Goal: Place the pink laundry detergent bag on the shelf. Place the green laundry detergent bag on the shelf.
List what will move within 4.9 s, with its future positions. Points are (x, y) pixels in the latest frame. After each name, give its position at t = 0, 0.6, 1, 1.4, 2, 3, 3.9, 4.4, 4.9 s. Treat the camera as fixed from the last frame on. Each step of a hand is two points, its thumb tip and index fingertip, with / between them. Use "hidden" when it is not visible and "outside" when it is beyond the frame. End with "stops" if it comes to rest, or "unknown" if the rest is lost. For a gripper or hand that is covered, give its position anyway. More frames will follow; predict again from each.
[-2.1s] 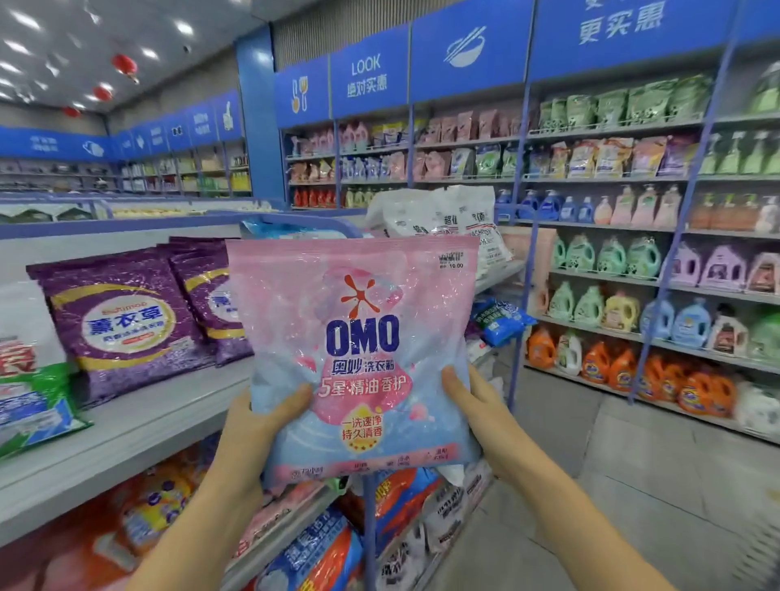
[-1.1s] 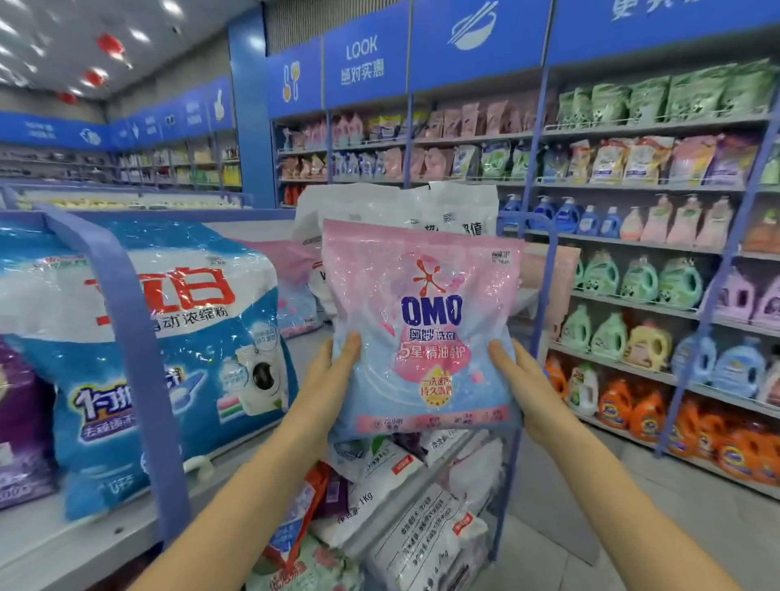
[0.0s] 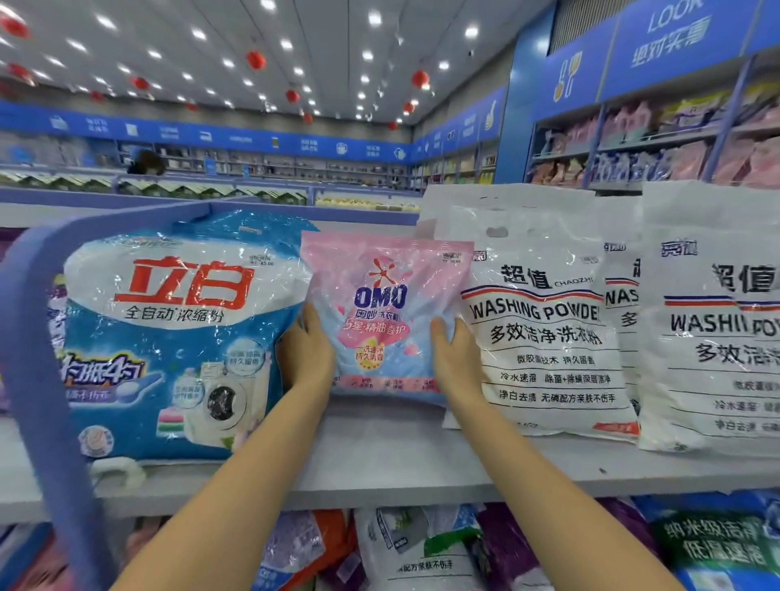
pink OMO detergent bag: (383, 317) (375, 324) (379, 321) (371, 327) (360, 273) stops
green and white Ariel detergent bag: (420, 526) (420, 526) (420, 526) (420, 526) (420, 526) (417, 498) (472, 589) (446, 485) (411, 383)
orange and lilac detergent bag: (299, 545) (299, 545) (299, 545) (299, 545) (299, 545) (307, 525) (291, 558) stops
left hand: (303, 301)/(319, 327) (303, 319)/(310, 331) (363, 325)/(328, 280) (363, 349)/(312, 321) (354, 554)/(362, 528) (322, 579)/(310, 529) (399, 544)/(394, 541) (386, 396)/(369, 424) (336, 292)/(326, 334)
right hand: (437, 316)/(442, 319) (435, 326)/(437, 317) (405, 338)/(423, 304) (388, 362)/(433, 322) (526, 505)/(510, 491) (398, 531)/(392, 509) (517, 494)/(495, 513) (564, 376)/(532, 390) (498, 293)/(482, 303)

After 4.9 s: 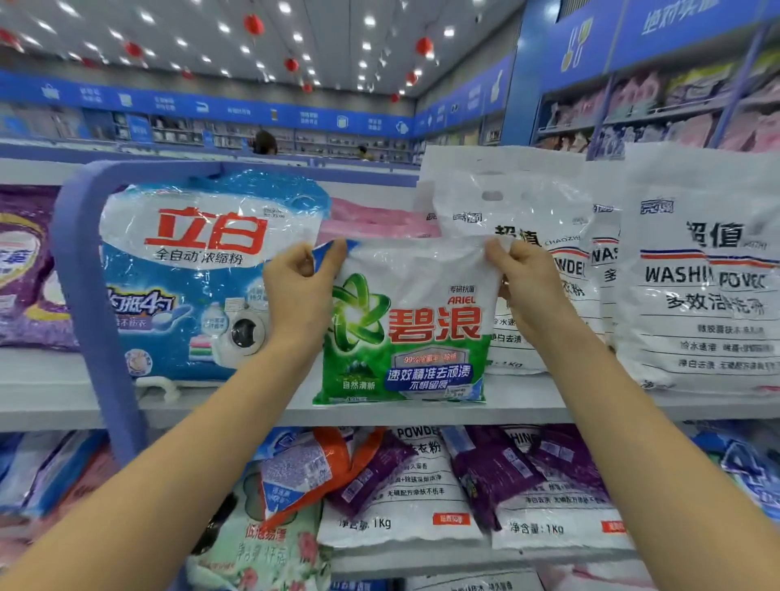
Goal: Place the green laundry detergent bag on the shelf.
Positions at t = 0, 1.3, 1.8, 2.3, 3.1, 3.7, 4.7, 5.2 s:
green and white Ariel detergent bag: (408, 322) (413, 326) (406, 343) (268, 304) outside outside (74, 288) (63, 289)
left hand: (342, 233)/(333, 272) (377, 356)/(371, 331) (360, 359)/(353, 331) (45, 342)/(56, 315) outside outside outside outside
right hand: (487, 238)/(472, 247) (415, 206)/(426, 179) (336, 204)/(343, 216) (190, 134)/(204, 94) outside outside outside outside

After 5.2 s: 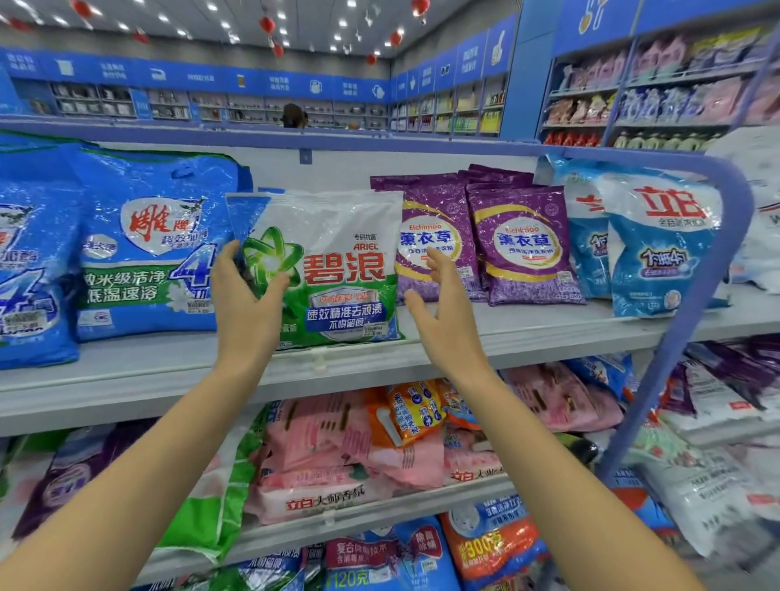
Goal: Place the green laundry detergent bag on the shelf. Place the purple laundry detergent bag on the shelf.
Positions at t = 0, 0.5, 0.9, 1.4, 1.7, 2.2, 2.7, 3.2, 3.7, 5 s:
green and white Ariel detergent bag: (323, 271) (299, 277) stops
purple lavender detergent bag: outside outside outside outside outside outside (779, 361) outside outside outside
left hand: (285, 268)/(240, 238) (428, 356)/(424, 340) (622, 383)/(623, 386) outside outside outside outside outside outside outside
right hand: (408, 286)/(424, 245) (723, 381)/(721, 357) outside outside outside outside outside outside outside outside

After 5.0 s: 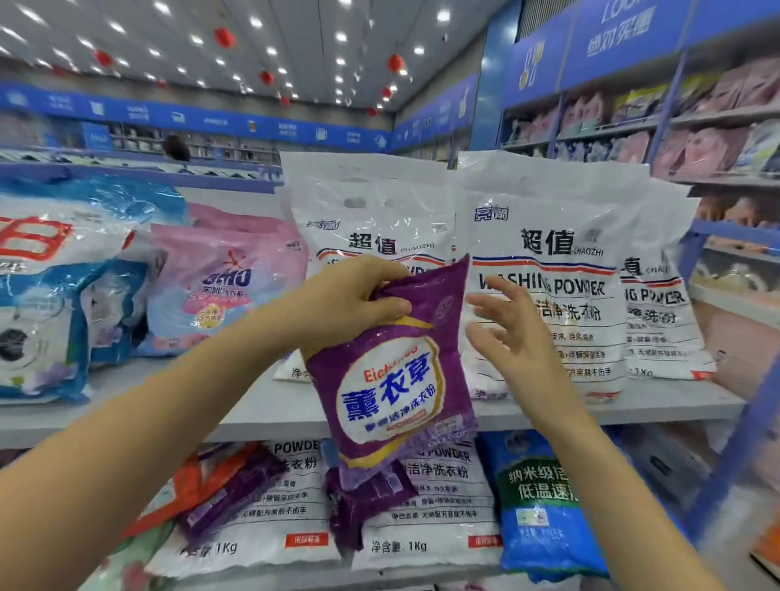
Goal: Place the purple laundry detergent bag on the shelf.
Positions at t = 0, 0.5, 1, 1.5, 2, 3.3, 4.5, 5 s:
purple lavender detergent bag: (392, 372) (361, 357) (376, 329) (377, 331) (425, 289) (20, 342) outside outside
left hand: (415, 302)/(423, 300) (377, 267)/(392, 244) (301, 221)/(303, 229) (349, 193)/(349, 202) (404, 386)/(389, 325) outside outside outside
right hand: (460, 325)/(473, 283) (397, 223)/(393, 247) (420, 195)/(413, 220) (349, 194)/(365, 230) (376, 131)/(403, 163) outside outside outside

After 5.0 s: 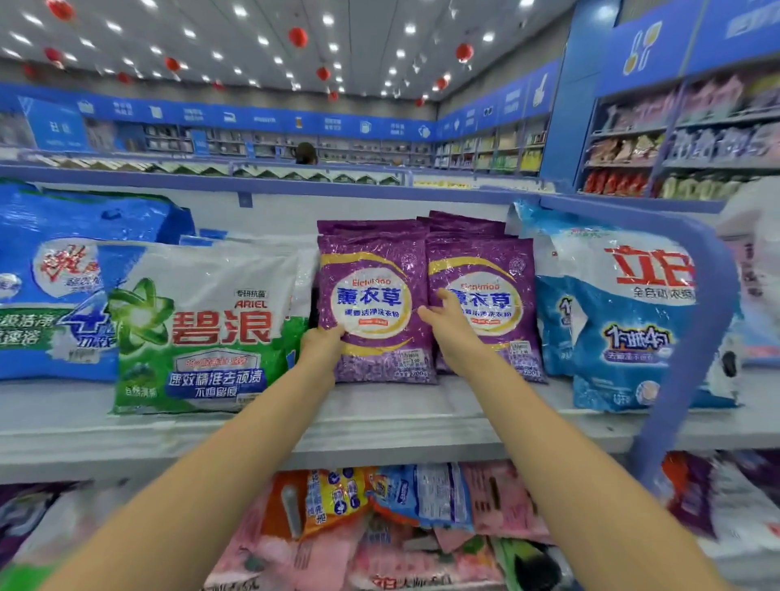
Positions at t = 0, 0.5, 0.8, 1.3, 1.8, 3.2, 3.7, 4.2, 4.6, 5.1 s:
purple lavender detergent bag: (687, 492) (687, 492) (687, 492) (687, 492) (688, 486) (737, 509) outside outside outside outside
orange and lilac detergent bag: (652, 487) (652, 487) (652, 487) (652, 487) (652, 487) (672, 476) (664, 488) stops
left hand: (344, 328)/(346, 330) (374, 320)/(339, 275) (420, 424)/(416, 403) (630, 540)/(628, 542) (719, 532)/(710, 530) (676, 509)/(646, 478) outside/(760, 471) outside outside outside
right hand: (417, 308)/(432, 291) (579, 315)/(574, 292) outside outside (681, 516)/(689, 503) (718, 567)/(708, 534) outside outside outside outside

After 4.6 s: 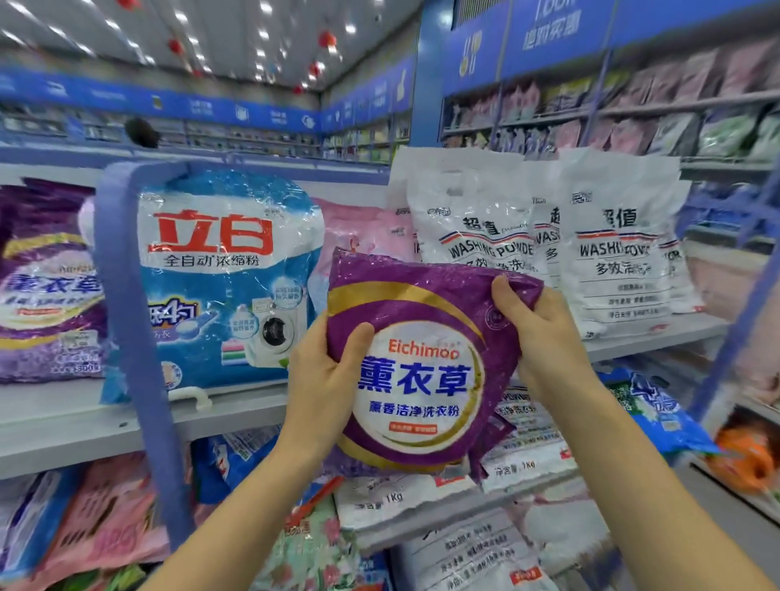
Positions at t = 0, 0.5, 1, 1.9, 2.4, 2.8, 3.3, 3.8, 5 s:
purple lavender detergent bag: (420, 366) (420, 335) (381, 297) (70, 226) outside outside outside outside hidden
purple lavender detergent bag: (494, 436) (494, 436) (494, 436) (494, 436) (494, 436) (494, 436) (494, 436) (494, 436) (470, 421)
left hand: (372, 317)/(374, 317) (404, 431)/(384, 366) (388, 368)/(361, 322) outside/(41, 247) outside outside outside outside (338, 490)/(350, 501)
right hand: (489, 276)/(469, 293) (473, 217)/(459, 231) (457, 312)/(436, 312) (195, 296)/(205, 262) outside outside outside (256, 509)/(208, 525) (496, 471)/(464, 457)

